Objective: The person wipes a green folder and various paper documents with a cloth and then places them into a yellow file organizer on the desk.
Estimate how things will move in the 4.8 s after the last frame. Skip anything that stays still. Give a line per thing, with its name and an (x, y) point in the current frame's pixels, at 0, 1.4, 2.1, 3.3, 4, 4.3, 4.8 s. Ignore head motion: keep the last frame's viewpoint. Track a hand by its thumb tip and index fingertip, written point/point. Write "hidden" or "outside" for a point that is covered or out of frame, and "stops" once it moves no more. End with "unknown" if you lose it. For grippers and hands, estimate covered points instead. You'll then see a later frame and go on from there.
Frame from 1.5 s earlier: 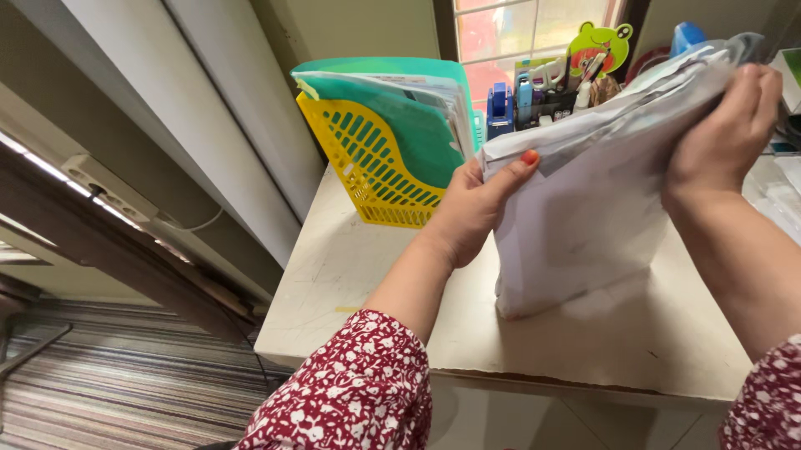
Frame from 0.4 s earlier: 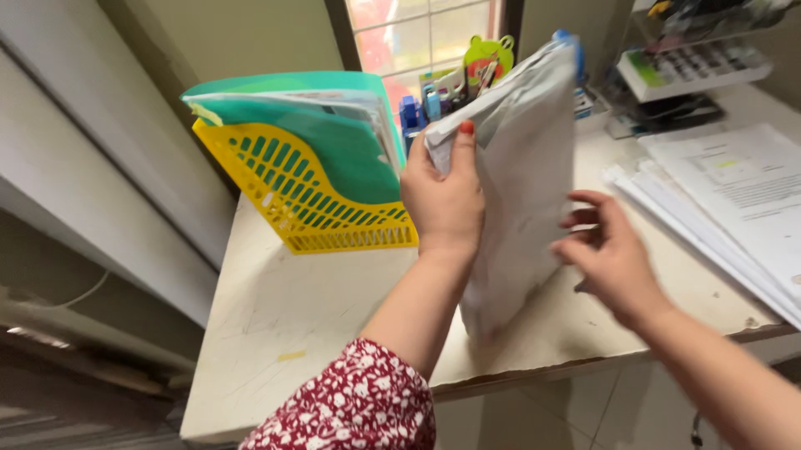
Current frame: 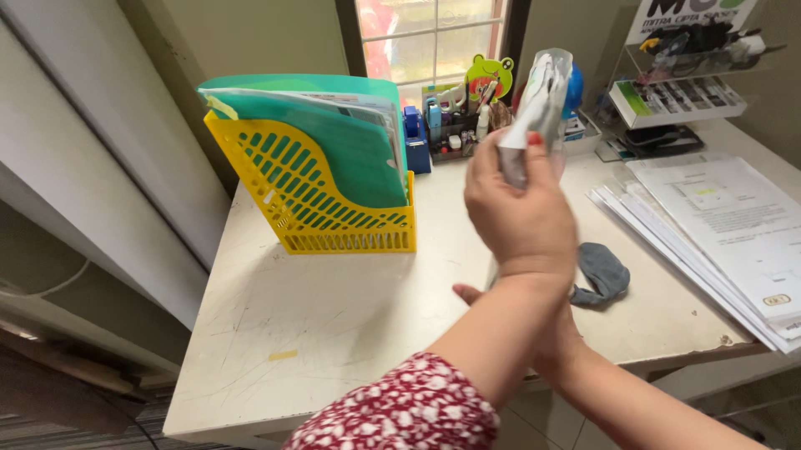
thick stack of white MCS documents: (532, 150) (535, 65) (528, 23) (375, 51) (323, 91) (326, 99) (346, 142)
green plastic folder with papers: (332, 144) (348, 164) (352, 139) (312, 141) (323, 67) stops
yellow plastic file organizer: (313, 200) (339, 204) (356, 228) (316, 199) (316, 207) (313, 209) (315, 203)
left hand: (534, 134)/(517, 133) (305, 127)/(296, 110) (335, 128)/(305, 106) (317, 146)/(298, 94) (319, 145)/(253, 86) (314, 147)/(256, 87) (314, 144)/(258, 92)
right hand: (467, 307)/(482, 242) (563, 93)/(561, 90) (575, 46)/(566, 34) (451, 69)/(448, 60) (369, 94)/(367, 82) (367, 103)/(369, 88) (380, 179)/(398, 161)

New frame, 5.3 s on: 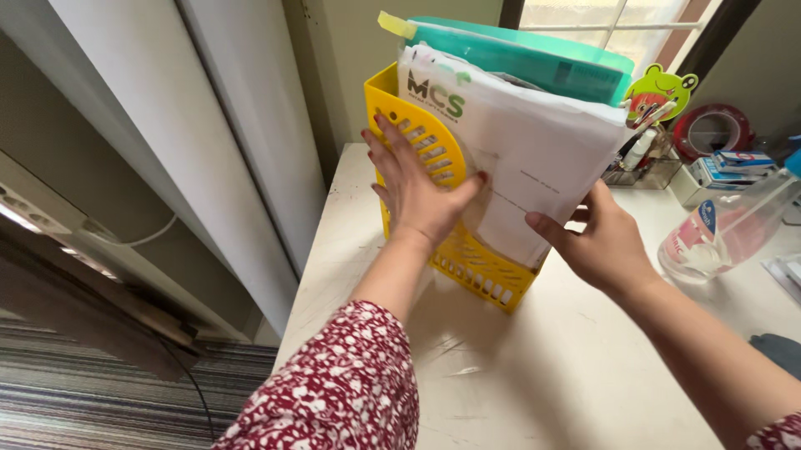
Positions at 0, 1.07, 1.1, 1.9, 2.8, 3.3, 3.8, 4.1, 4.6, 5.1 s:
thick stack of white MCS documents: (507, 162) (507, 157) (507, 157) (509, 163) (530, 190) stops
green plastic folder with papers: (526, 63) (526, 63) (526, 63) (520, 56) (676, 144) (676, 144) (676, 144) (676, 144) (676, 144) hidden
yellow plastic file organizer: (451, 219) (451, 220) (451, 220) (449, 224) (470, 238) stops
gray cloth: (780, 352) (780, 352) (780, 352) (780, 352) outside outside outside outside (797, 381) (625, 374)
sleeved document with yellow-highlighted note: hidden hidden hidden hidden outside outside outside outside (682, 402) (661, 401)
left hand: (488, 179)/(375, 114) (481, 174)/(363, 100) (481, 175)/(364, 101) (487, 182)/(382, 124) outside outside outside outside (565, 379)/(553, 359) (549, 381)/(538, 347)
right hand: (540, 217)/(562, 185) (550, 250)/(567, 202) (545, 255)/(565, 207) (532, 234)/(552, 242) outside outside outside outside outside (651, 392)/(642, 350)

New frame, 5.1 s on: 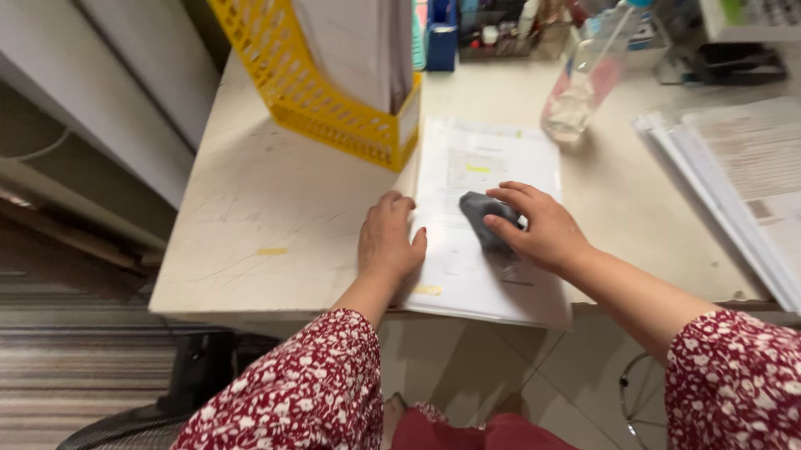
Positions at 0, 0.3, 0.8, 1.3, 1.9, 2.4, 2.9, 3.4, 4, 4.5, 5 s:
gray cloth: (489, 220) (470, 217) (525, 199) (441, 238) (445, 257) (521, 209) (433, 196) (431, 157) (451, 130) (460, 136) (450, 185)
sleeved document with yellow-highlighted note: (488, 219) (491, 212) (480, 207) (486, 208) (487, 216) (478, 206) (474, 202) (475, 199) (481, 197) (489, 201) (493, 203)
left hand: (422, 230)/(412, 202) (424, 243)/(419, 204) (428, 251)/(427, 209) (431, 257)/(428, 208) (431, 268)/(428, 209) (432, 262)/(429, 219) (447, 286)/(434, 219) (444, 228)/(443, 212) (467, 233)/(449, 180) stops
right hand: (492, 220)/(493, 192) (477, 239)/(472, 210) (539, 207)/(527, 178) (441, 274)/(435, 242) (454, 304)/(434, 265) (534, 238)/(527, 210) (450, 209)/(441, 169) (443, 172)/(433, 153) (465, 135)/(457, 122) (470, 147)/(459, 132) (473, 200)/(461, 169)

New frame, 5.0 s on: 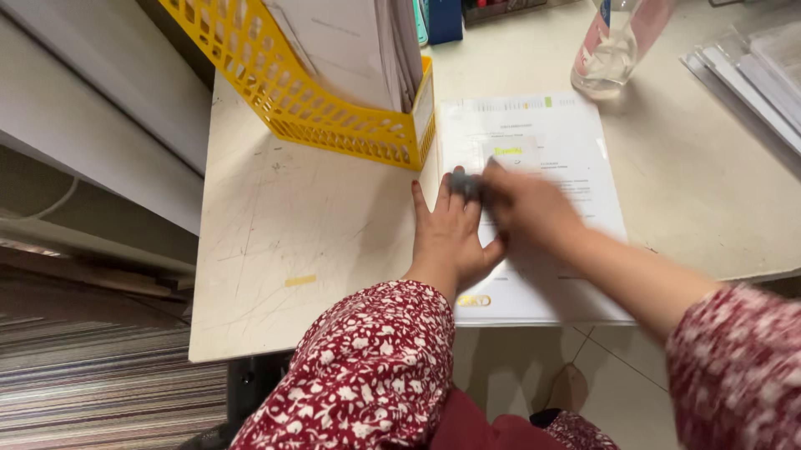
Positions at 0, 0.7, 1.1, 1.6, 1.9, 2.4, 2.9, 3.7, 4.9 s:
gray cloth: (473, 184) (507, 254) (565, 231) (459, 257) (472, 328) (549, 265) (633, 266) (683, 277) (754, 230)
sleeved document with yellow-highlighted note: (532, 206) (534, 213) (523, 208) (527, 210) (533, 213) (528, 206) (525, 205) (545, 209) (580, 220)
left hand: (503, 235)/(475, 178) (501, 236)/(471, 176) (494, 194)/(477, 170) (480, 163)/(452, 151) (494, 217)/(458, 169) (493, 227)/(465, 167) (482, 220)/(461, 168) (593, 161)/(541, 187) (539, 241)/(542, 212)
right hand: (503, 199)/(484, 165) (510, 290)/(500, 251) (585, 255)/(571, 221) (459, 311)/(436, 292) (508, 347)/(474, 330) (571, 303)/(552, 271) (646, 288)/(648, 272) (647, 258)/(635, 251) (785, 172)/(732, 190)

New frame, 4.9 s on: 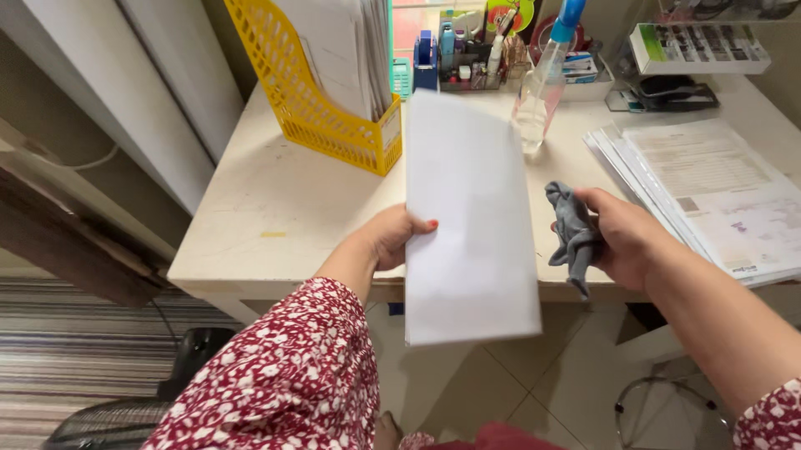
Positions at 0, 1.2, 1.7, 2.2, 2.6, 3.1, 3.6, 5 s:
gray cloth: (573, 235) (487, 179) (420, 212) (421, 173) (415, 163) (442, 194) (421, 226) (486, 237)
sleeved document with yellow-highlighted note: (469, 219) (457, 230) (457, 231) (454, 230) (454, 229) (454, 229) (460, 227) (452, 228)
left hand: (438, 226)/(448, 213) (416, 226)/(413, 199) (415, 225)/(401, 196) (415, 226)/(402, 197) (414, 225)/(401, 196) (413, 223)/(400, 194) (411, 218)/(398, 192) (466, 251)/(456, 216)
right hand: (582, 194)/(562, 208) (494, 193)/(492, 169) (432, 239)/(418, 215) (429, 202)/(420, 179) (422, 184)/(418, 167) (458, 218)/(447, 200) (425, 255)/(422, 233) (493, 261)/(486, 236)

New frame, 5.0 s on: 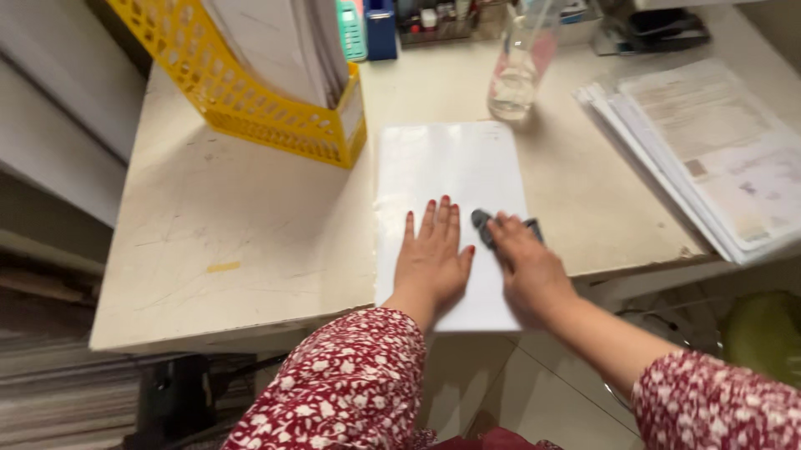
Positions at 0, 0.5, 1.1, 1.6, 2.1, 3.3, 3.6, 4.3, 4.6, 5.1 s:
thick stack of white MCS documents: (278, 44) (278, 44) (278, 44) (278, 44) (278, 44) (278, 44) (278, 44) (278, 44) (278, 44) outside
yellow plastic file organizer: (250, 103) (250, 103) (250, 103) (250, 103) (250, 103) (250, 103) (272, 85) stops
gray cloth: (492, 228) (491, 133) (543, 197) (601, 209) (601, 209) (601, 209) (601, 209) hidden hidden hidden
sleeved document with yellow-highlighted note: (451, 219) (458, 219) (464, 227) (467, 228) (528, 146) (577, 67) outside outside outside outside
left hand: (470, 247)/(453, 203) (472, 243)/(456, 201) (464, 236)/(443, 193) (412, 259)/(373, 247) (481, 187)/(455, 162) (469, 147)/(441, 112) (280, 64)/(277, 52) outside outside outside
right hand: (501, 254)/(491, 224) (507, 154)/(494, 129) (553, 206)/(542, 190) (507, 190)/(512, 188) (616, 109)/(598, 86) (595, 142)/(580, 118) (572, 111)/(545, 97) outside outside (307, 37)/outside

